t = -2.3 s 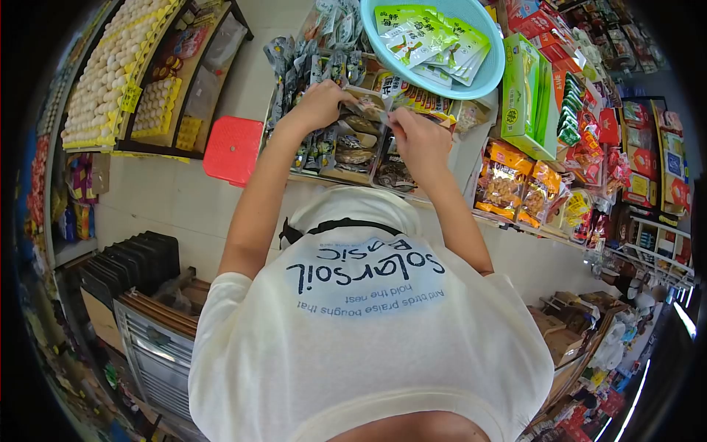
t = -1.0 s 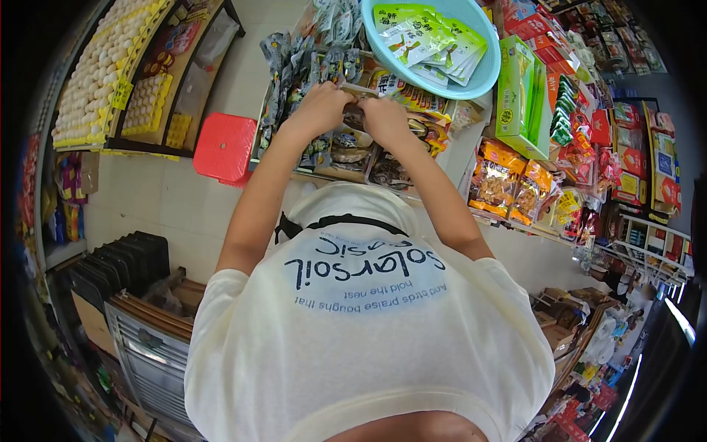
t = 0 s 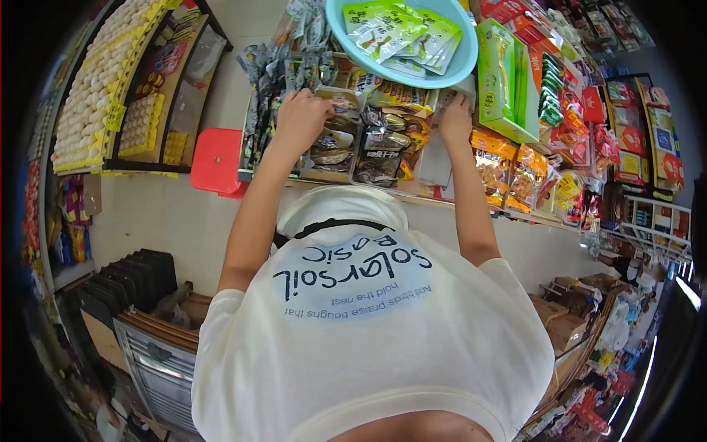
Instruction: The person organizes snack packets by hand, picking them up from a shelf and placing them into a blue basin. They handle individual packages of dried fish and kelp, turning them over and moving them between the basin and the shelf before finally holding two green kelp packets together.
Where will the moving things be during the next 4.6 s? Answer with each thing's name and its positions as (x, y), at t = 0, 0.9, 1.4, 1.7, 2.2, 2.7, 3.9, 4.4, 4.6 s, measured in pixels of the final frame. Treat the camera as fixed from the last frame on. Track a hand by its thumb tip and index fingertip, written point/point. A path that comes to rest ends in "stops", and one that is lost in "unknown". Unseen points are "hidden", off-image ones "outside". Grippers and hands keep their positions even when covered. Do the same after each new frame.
gold-edged dried fish packet: (451, 104) (453, 113) (373, 100) (334, 107) (333, 109) (363, 81) (345, 108) hidden hidden
left hand: (329, 115)/(329, 112) (328, 114)/(332, 103) (320, 101)/(317, 95) (311, 100)/(308, 93) (304, 113)/(301, 102) (328, 114)/(333, 87) (322, 113)/(329, 104) (326, 150)/(319, 139) (335, 164)/(330, 147)
right hand: (444, 104)/(458, 95) (472, 116)/(481, 118) (397, 104)/(407, 98) (351, 110)/(354, 106) (350, 112)/(356, 108) (384, 92)/(391, 91) (363, 101)/(360, 99) (357, 111)/(361, 100) (353, 113)/(359, 100)

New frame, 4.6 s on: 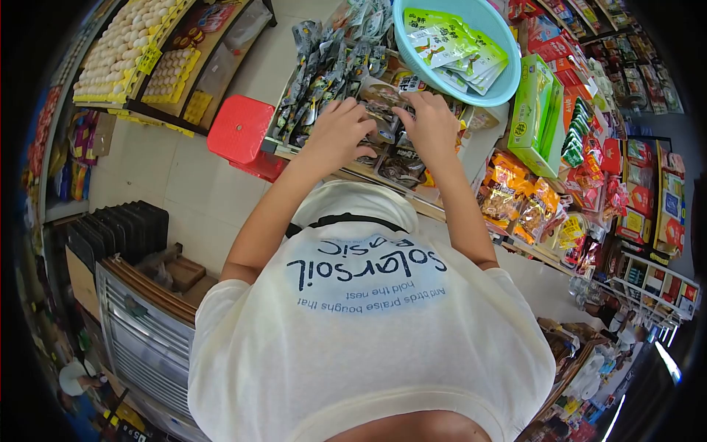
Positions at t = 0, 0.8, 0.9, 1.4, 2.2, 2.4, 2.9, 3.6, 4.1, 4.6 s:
clear snack packet with white label: (381, 96) (387, 94) (400, 89) (381, 109) (376, 98) (376, 92) (386, 95) stops
left hand: (370, 152)/(369, 134) (359, 120)/(360, 97) (352, 120)/(351, 102) (355, 127)/(355, 115) (365, 128)/(366, 114) (377, 130)/(384, 109) (395, 128)/(400, 111) (384, 135)/(388, 117) (368, 119)/(370, 107) (352, 113)/(353, 103)
right hand: (398, 108)/(407, 98) (405, 99)/(406, 97) (422, 85)/(425, 82) (396, 94)/(394, 87) (388, 90)/(393, 70) (387, 94)/(394, 70) (479, 120)/(484, 117) (479, 128)/(486, 116) (467, 131)/(475, 117) (445, 135)/(462, 125)

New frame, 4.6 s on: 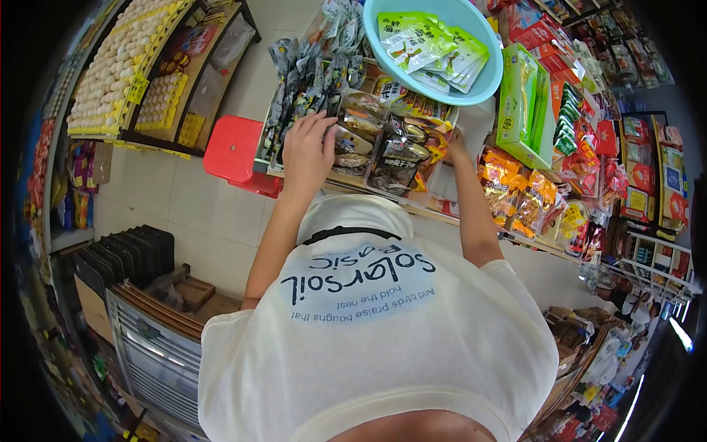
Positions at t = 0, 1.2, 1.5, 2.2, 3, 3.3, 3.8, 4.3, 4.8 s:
gold-edged dried fish packet: hidden (379, 109) (365, 121) (385, 117) (359, 109) (361, 109) (357, 110) (381, 105) (352, 126)
left hand: (332, 129)/(332, 119) (392, 144)/(394, 118) (360, 138)/(367, 115) (341, 115)/(355, 106) (331, 103)/(334, 94) (330, 107)/(332, 99) unknown
right hand: (435, 135)/(451, 124) (410, 164)/(406, 135) (424, 143)/(440, 111) (395, 125)/(402, 112) (367, 110)/(382, 101) (372, 103)/(390, 90) (372, 113)/(383, 98) (412, 89)/(411, 93) (369, 119)/(375, 117)

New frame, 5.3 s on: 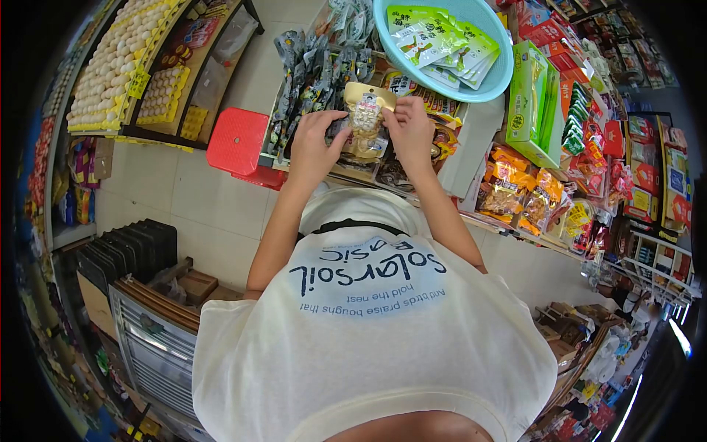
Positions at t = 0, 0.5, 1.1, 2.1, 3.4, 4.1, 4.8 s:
left hand: (345, 129)/(342, 115) (356, 131)/(353, 109) (357, 133)/(351, 110) (382, 184)/(376, 184) (408, 170)/(406, 168) (408, 176)/(406, 175) (407, 177)/(405, 175)
right hand: (385, 110)/(397, 103) (384, 119)/(400, 99) (396, 121)/(408, 104) (475, 172)/(476, 167) (447, 197)/(451, 190) (433, 209)/(443, 196) (442, 203)/(443, 197)

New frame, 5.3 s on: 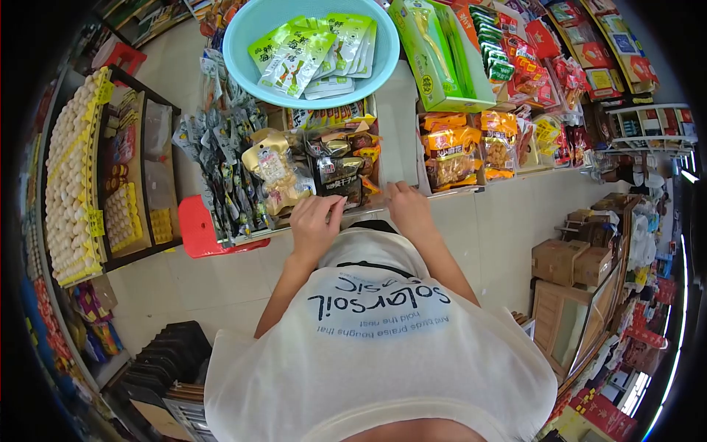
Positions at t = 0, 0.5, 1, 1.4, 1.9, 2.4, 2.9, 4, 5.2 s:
green and white kelp packet: (346, 42) (346, 42) (346, 42) (346, 42) (346, 42) (346, 42) (346, 42) (346, 42) (370, 23)
left hand: (340, 201)/(337, 202) (340, 202)/(336, 203) (340, 200)/(339, 200) (345, 199)/(341, 200) (351, 193)/(349, 192) (350, 200)/(347, 199) (344, 196)/(341, 196) (390, 178)/(388, 178) (363, 180)/(360, 179)
right hand: (395, 197)/(393, 194) (399, 195)/(392, 182) (398, 197)/(390, 185) (400, 198)/(393, 188) (402, 202)/(394, 189) (396, 195)/(392, 190) (448, 121)/(457, 106) (423, 83)/(437, 63) (383, 12)/(387, 20)

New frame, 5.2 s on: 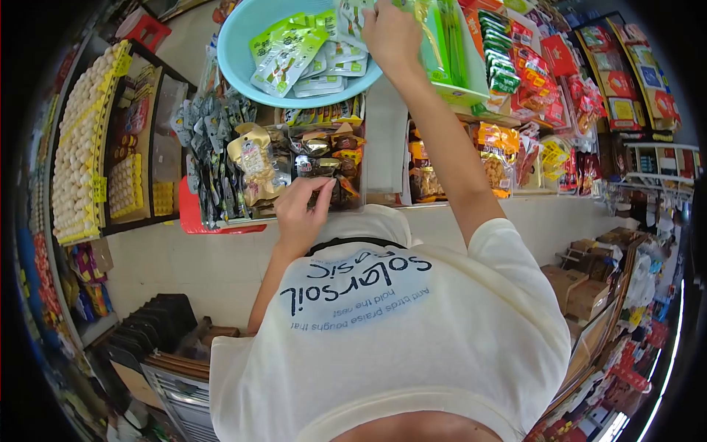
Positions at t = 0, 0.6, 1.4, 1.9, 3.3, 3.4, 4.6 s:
green and white kelp packet: (356, 22) (370, 130) (373, 161) (422, 152) (391, 157) (395, 156) (393, 188)
green and white kelp packet: hidden hidden (343, 145) (353, 147) (340, 151) (340, 151) (384, 188)
left hand: (329, 184)/(325, 182) (340, 157)/(353, 148) (332, 163)/(349, 157) (324, 159)/(340, 151) unknown
right hand: (372, 11)/(377, 20) (392, 140)/(391, 148) (389, 146)/(385, 144) (449, 122)/(439, 116) (418, 122)/(406, 122) (420, 121)/(407, 121) (408, 195)/(405, 171)

